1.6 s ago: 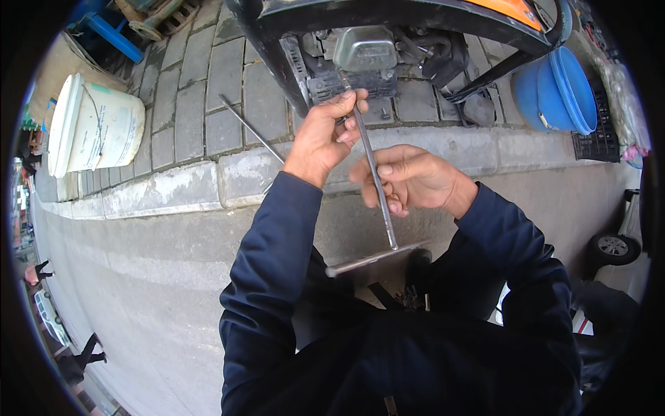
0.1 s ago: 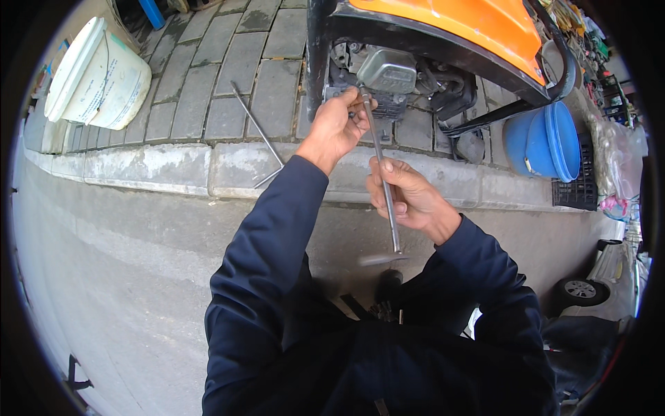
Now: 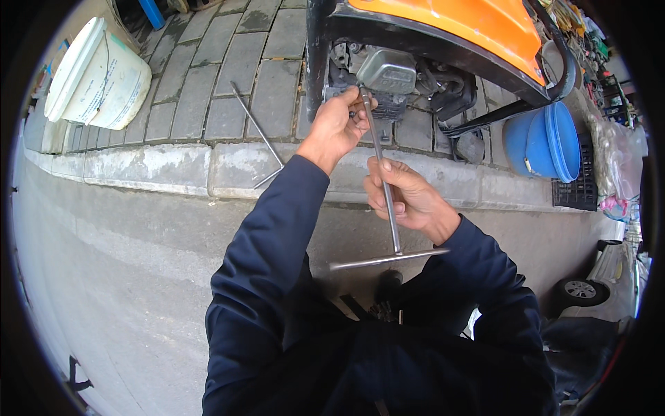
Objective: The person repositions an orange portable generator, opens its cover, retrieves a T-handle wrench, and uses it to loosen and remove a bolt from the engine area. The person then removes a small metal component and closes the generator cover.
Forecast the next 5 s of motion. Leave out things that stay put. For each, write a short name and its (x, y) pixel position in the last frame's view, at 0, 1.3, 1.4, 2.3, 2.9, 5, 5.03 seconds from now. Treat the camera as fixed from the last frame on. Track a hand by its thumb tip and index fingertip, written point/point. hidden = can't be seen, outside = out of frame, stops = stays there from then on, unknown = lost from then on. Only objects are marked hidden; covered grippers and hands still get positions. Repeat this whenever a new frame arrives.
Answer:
metal T-handle socket wrench: (384, 182) (382, 180) (375, 182) (382, 171) (406, 159) (395, 162) (396, 161)
left hand: (353, 87)/(367, 94) (357, 83)/(369, 92) (358, 83)/(369, 92) (358, 97)/(372, 108) (386, 85)/(400, 104) (379, 72)/(393, 85) (380, 71)/(393, 85)
right hand: (384, 158)/(375, 178) (376, 154)/(364, 181) (375, 160)/(362, 183) (382, 152)/(366, 169) (410, 123)/(382, 132) (366, 187)/(388, 223) (370, 185)/(385, 225)

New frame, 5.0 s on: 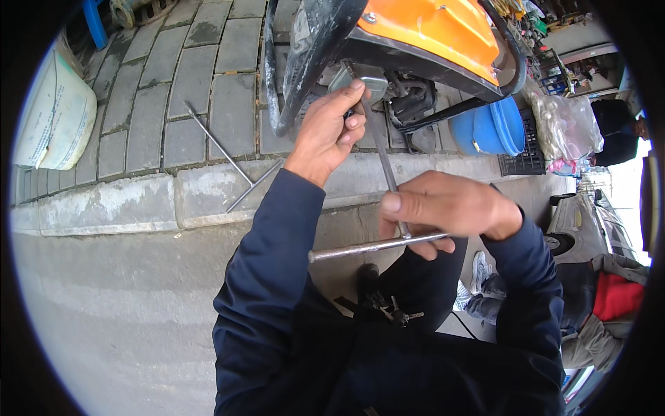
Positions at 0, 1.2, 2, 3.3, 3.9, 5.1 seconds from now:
metal T-handle socket wrench: (388, 168) (373, 168) (376, 171) (382, 171) (385, 171) (408, 175)
left hand: (356, 84)/(368, 95) (360, 99)/(372, 111) (338, 80)/(347, 91) (328, 62)/(338, 69) (331, 58)/(339, 66) (338, 60)/(332, 72)
right hand: (383, 196)/(389, 227) (380, 162)/(351, 156) (394, 150)/(372, 161) (371, 137)/(361, 153) (377, 128)/(367, 153) (407, 160)/(404, 179)

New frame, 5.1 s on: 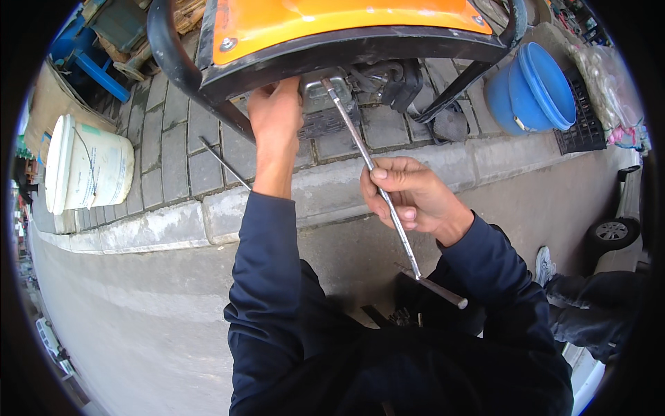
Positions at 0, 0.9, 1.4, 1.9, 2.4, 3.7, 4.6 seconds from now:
metal T-handle socket wrench: (379, 187) (399, 182) (418, 165) (436, 158) (427, 161) (406, 163) (429, 151)
left hand: (292, 72)/(292, 85) (287, 84)/(305, 91) (323, 86)/(333, 91) (339, 66)/(325, 53) (327, 66)/(321, 40) (319, 82)/(314, 82) (373, 78)/(386, 95)
right hand: (375, 169)/(374, 193) (393, 149)/(376, 174) (405, 136)/(393, 155) (432, 133)/(418, 152) (429, 149)/(417, 173) (399, 131)/(384, 149) (433, 203)/(418, 171)

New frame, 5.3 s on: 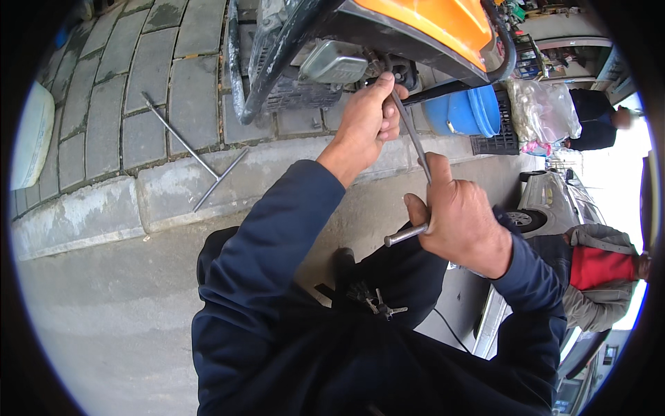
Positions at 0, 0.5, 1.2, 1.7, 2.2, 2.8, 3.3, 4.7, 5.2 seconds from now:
metal T-handle socket wrench: (418, 148) (413, 153) (409, 147) (407, 149) (447, 141) (443, 142) (431, 142) (443, 141) (444, 136)
left hand: (388, 76)/(398, 98) (389, 84)/(400, 100) (400, 87)/(397, 103) (396, 86)/(399, 100) (412, 91)/(414, 101) (411, 90)/(422, 93) (400, 84)/(414, 89) (409, 78)/(413, 92) (408, 84)/(419, 87)
right hand: (420, 207)/(432, 166) (425, 156)/(399, 162) (413, 157)/(413, 160) (435, 247)/(409, 208) (481, 196)/(480, 169) (457, 222)/(457, 206) (483, 184)/(448, 173) (473, 223)/(485, 204) (450, 219)/(442, 201)

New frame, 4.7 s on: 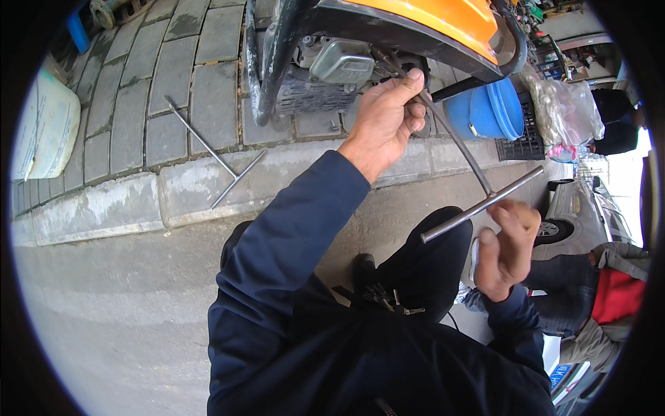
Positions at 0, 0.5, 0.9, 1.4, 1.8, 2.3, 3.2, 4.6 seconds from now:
metal T-handle socket wrench: (453, 135) (454, 131) (446, 135) (442, 135) (445, 137) (437, 138) (425, 138) (430, 135)
left hand: (416, 74)/(423, 88) (415, 80)/(428, 82) (414, 80)/(419, 89) (413, 87)/(425, 87) (413, 86)/(424, 88) (410, 85)/(416, 90) (402, 83)/(407, 88) (403, 86)/(415, 86)
right hand: (487, 223)/(498, 202) (463, 220)/(452, 198) (489, 253)/(481, 243) (484, 204)/(435, 220) (485, 191)/(472, 184) (497, 227)/(468, 234) (483, 236)/(464, 232) (468, 195)/(438, 202)

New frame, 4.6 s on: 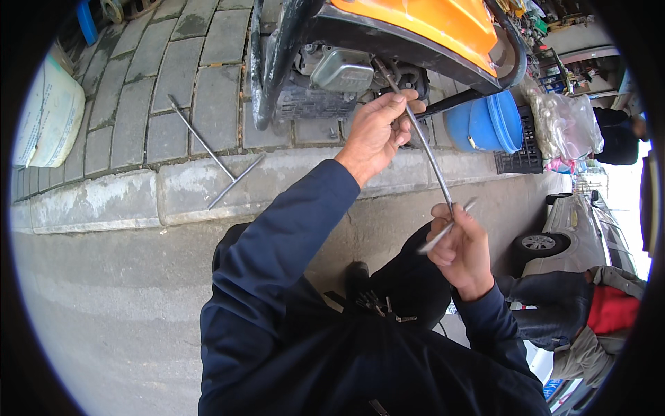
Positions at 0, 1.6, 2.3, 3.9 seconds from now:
metal T-handle socket wrench: (426, 146) (412, 153) (411, 157) (410, 164)
left hand: (402, 96)/(413, 97) (390, 90)/(406, 94) (383, 86)/(395, 92) (370, 66)/(366, 52)
right hand: (462, 206)/(432, 212) (501, 202)/(448, 180) (416, 165)/(411, 181) (399, 106)/(394, 120)

